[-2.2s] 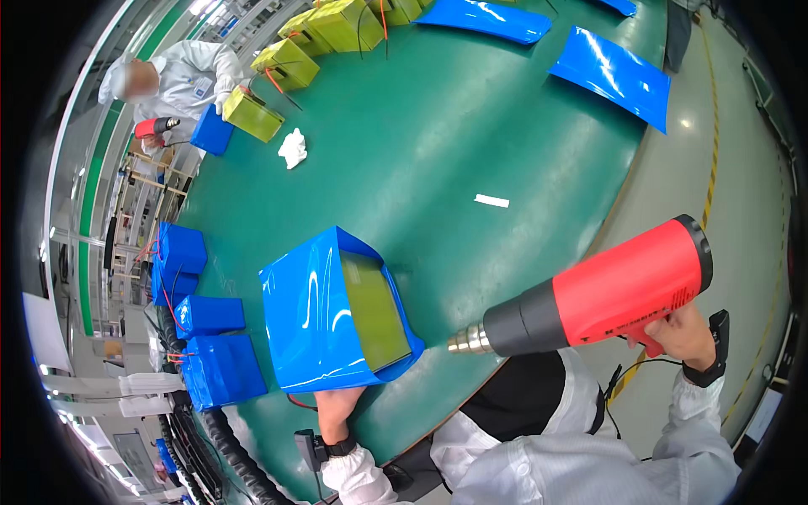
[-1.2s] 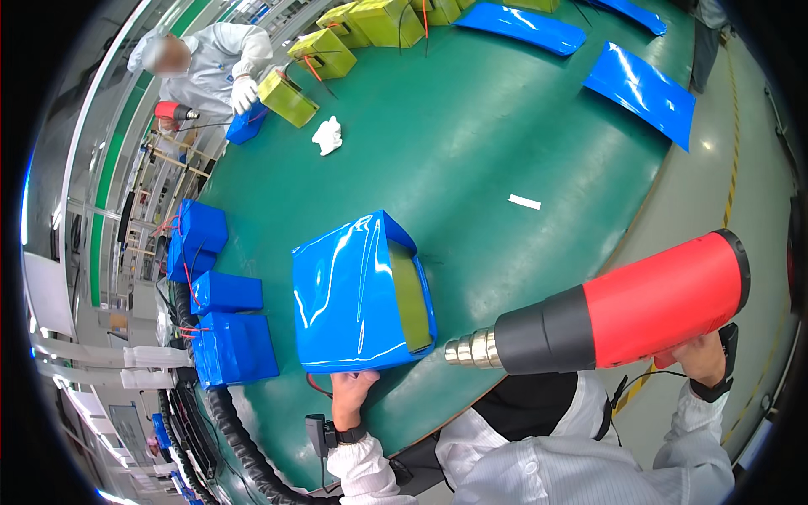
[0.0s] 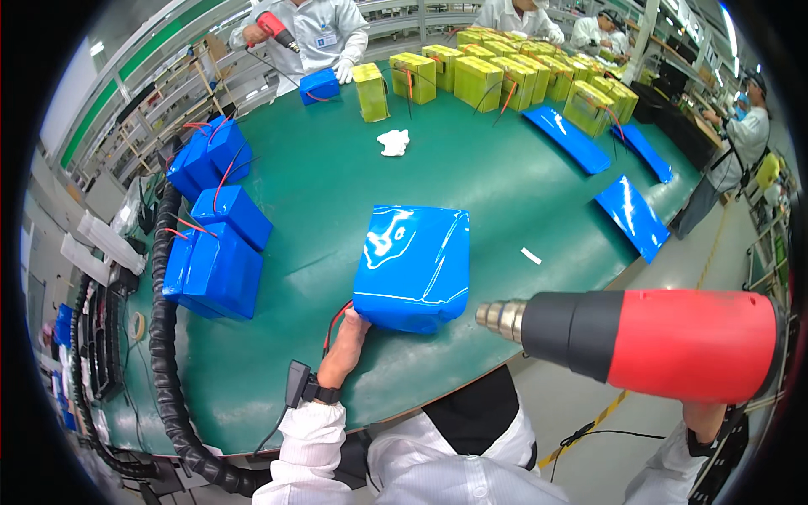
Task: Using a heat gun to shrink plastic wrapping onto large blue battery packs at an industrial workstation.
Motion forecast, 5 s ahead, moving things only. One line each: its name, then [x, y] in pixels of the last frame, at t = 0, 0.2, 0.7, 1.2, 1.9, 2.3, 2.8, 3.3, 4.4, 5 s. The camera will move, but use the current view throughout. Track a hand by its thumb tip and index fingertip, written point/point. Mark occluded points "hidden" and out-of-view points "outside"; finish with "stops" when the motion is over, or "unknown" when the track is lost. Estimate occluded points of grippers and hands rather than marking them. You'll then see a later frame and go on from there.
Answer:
red heat gun: [650, 341] [654, 300] [639, 206] [622, 199] [616, 168] [611, 157] [628, 281] [623, 321] [590, 209] [580, 204]
battery pack in blue shrink wrap: [413, 268] [420, 266] [423, 267] [421, 271] [410, 272] [399, 274] [390, 280] [390, 276] [359, 278] [348, 281]
left hand: [345, 310]/[374, 285] [345, 305]/[385, 285] [349, 305]/[389, 290] [343, 308]/[392, 300] [339, 318]/[379, 296] [325, 318]/[367, 296] [320, 322]/[349, 293] [318, 317]/[346, 285] [353, 328]/[336, 294] [342, 329]/[327, 291]
right hand: [670, 374]/[672, 355] [694, 351]/[696, 327] [687, 244]/[682, 222] [671, 220]/[663, 190] [662, 197]/[651, 180] [650, 175]/[638, 181] [683, 299]/[674, 281] [650, 366]/[646, 346] [611, 228]/[590, 239] [600, 218]/[580, 246]

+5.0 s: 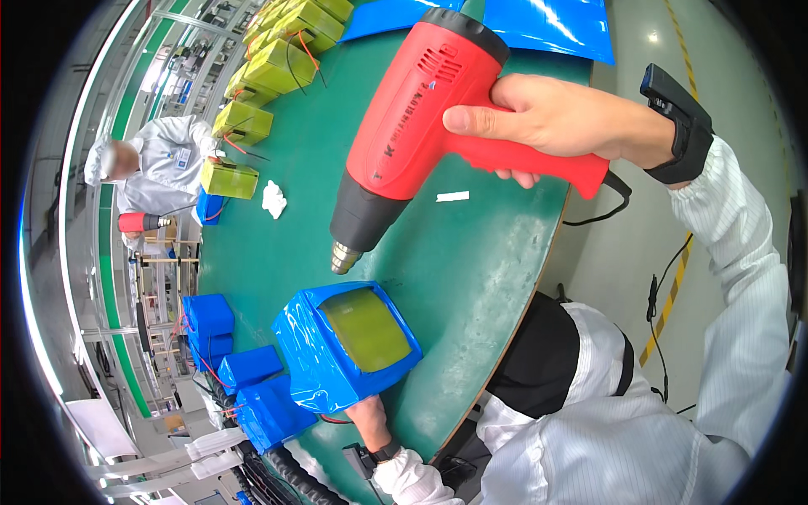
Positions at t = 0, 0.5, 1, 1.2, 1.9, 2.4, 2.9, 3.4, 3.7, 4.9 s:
red heat gun: [410, 126] [425, 130] [462, 127] [527, 84] [673, 115] [681, 187] [653, 219] [647, 225] [645, 223] [604, 317]
battery pack in blue shrink wrap: [346, 343] [346, 344] [346, 342] [349, 341] [364, 268] [384, 277] [375, 271] [375, 271] [375, 271] [356, 285]
left hand: [372, 383]/[339, 365] [371, 387]/[341, 366] [373, 389]/[346, 367] [382, 381]/[362, 371] [566, 390]/[587, 356] [389, 268]/[401, 227] [433, 333]/[444, 327] [317, 375]/[333, 346] [278, 345]/[302, 319] [294, 278]/[321, 267]
right hand: [443, 128]/[481, 156] [452, 132]/[508, 159] [505, 131]/[529, 157] [582, 99]/[574, 122] [699, 169]/[682, 171] [692, 245]/[696, 224] [666, 276]/[675, 240] [657, 285]/[663, 251] [658, 279]/[662, 252] [602, 365]/[608, 342]

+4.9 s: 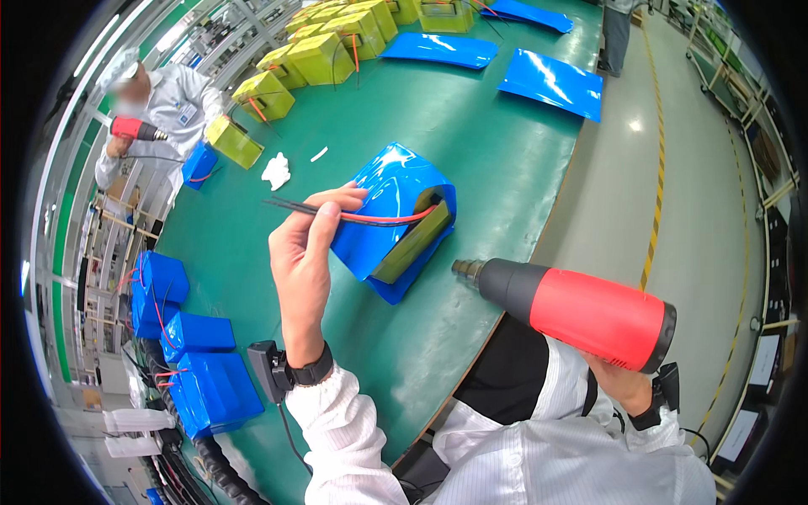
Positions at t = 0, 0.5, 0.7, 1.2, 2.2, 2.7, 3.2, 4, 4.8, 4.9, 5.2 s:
red heat gun: [578, 309] [521, 391] [498, 405] [501, 405] [503, 408] [613, 284] [595, 257] [597, 284] [713, 106] [669, 110] [587, 53]
left hand: [331, 205]/[354, 207] [335, 200]/[357, 202] [342, 199]/[363, 200] [350, 193]/[364, 193] [335, 189]/[355, 181] [325, 189]/[339, 181] [323, 184]/[341, 177] [327, 185]/[342, 176] [380, 325]/[390, 303] [387, 341]/[396, 316] [371, 343]/[384, 319]
right hand: [578, 353]/[583, 330] [552, 389]/[551, 372] [543, 396]/[534, 382] [543, 407]/[536, 389] [543, 416]/[534, 394] [628, 378]/[653, 337] [643, 373]/[669, 328] [663, 360]/[666, 310] [767, 207]/[767, 159] [744, 196]/[742, 144] [671, 133]/[664, 91]

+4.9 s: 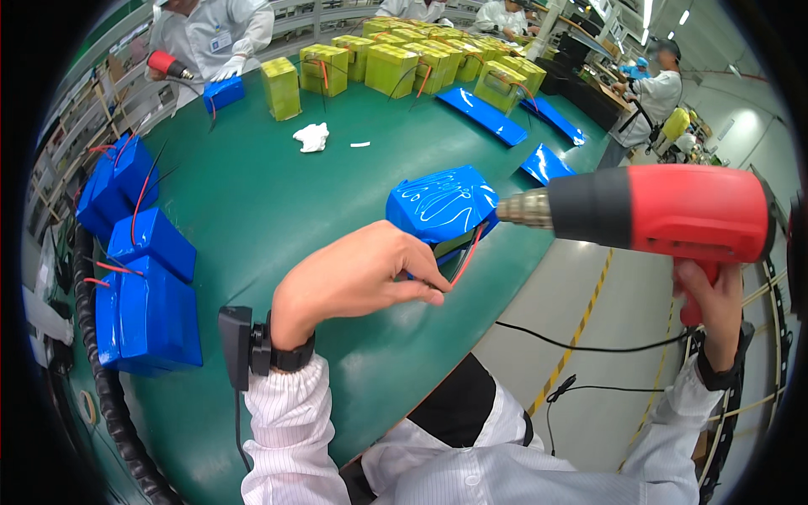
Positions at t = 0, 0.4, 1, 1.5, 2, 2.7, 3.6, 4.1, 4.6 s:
red heat gun: [656, 211] [631, 169] [632, 167] [635, 181] [613, 224] [593, 243] [636, 216] [628, 185] [621, 207]
battery pack in blue shrink wrap: [442, 212] [442, 212] [442, 212] [442, 212] [442, 212] [442, 212] [442, 212] [444, 212] [407, 213]
left hand: [438, 303]/[446, 287] [427, 300]/[442, 284] [431, 290]/[452, 270] [441, 295]/[462, 279] [444, 279]/[453, 266] [466, 245]/[441, 251] [440, 262]/[454, 205] [431, 240]/[420, 178] [357, 194]/[397, 171]
right hand: [687, 257]/[691, 236] [659, 216]/[658, 200] [654, 208]/[656, 196] [655, 213]/[654, 211] [626, 254]/[621, 252] [602, 274]/[594, 268] [641, 241]/[625, 250] [634, 216]/[618, 220] [623, 236]/[613, 239]

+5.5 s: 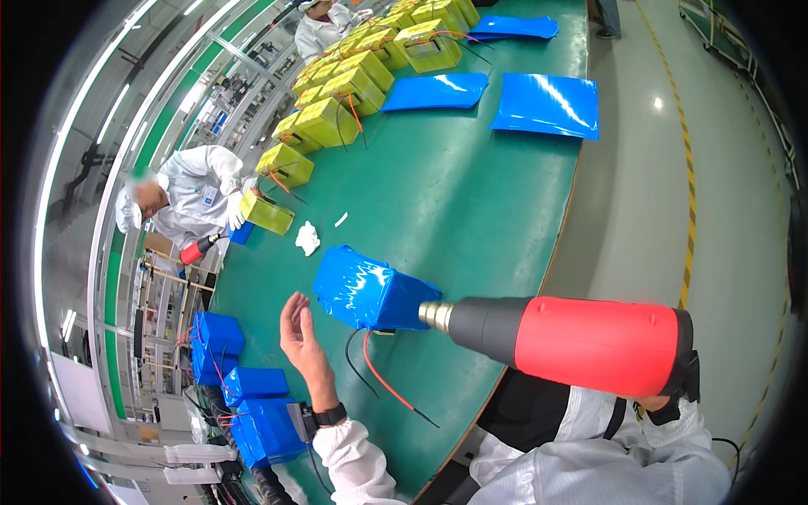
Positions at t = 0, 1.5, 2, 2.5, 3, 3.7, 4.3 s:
red heat gun: [571, 341] [573, 369] [571, 357] [564, 370] [557, 379] [605, 332] [591, 363]
left hand: [306, 309]/[299, 293] [344, 336]/[329, 317] [346, 337]/[331, 318] [341, 340]/[328, 322] [343, 337]/[329, 318] [342, 334]/[320, 319] [345, 329]/[324, 313]
right hand: [590, 357]/[594, 330] [595, 364]/[596, 335] [598, 367]/[599, 339] [597, 377]/[595, 349] [587, 387]/[581, 360] [595, 384]/[592, 361] [588, 384]/[588, 365]

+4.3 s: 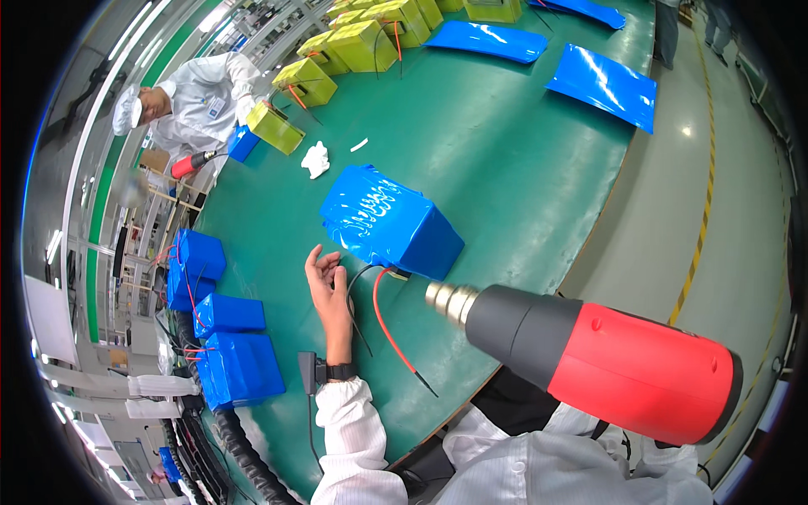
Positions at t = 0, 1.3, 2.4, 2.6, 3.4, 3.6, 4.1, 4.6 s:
red heat gun: [606, 357] [627, 307] [659, 279] [661, 275] [679, 261] [677, 264] [661, 267] [665, 260]
battery pack in blue shrink wrap: [389, 223] [389, 223] [375, 253] [394, 250] [392, 258] [391, 285] [392, 295] [392, 287]
left hand: [340, 267]/[319, 246] [330, 269]/[308, 248] [338, 264]/[305, 233] [365, 258]/[342, 208] [378, 306]/[352, 204] [354, 338]/[365, 240] [324, 331]/[394, 276] [392, 351]/[387, 279]
right hand: [597, 379]/[603, 359] [643, 353]/[651, 342] [660, 320]/[657, 326] [661, 317]/[658, 323] [675, 301]/[673, 304] [676, 302]/[672, 306] [658, 309]/[656, 309] [674, 303]/[667, 293]

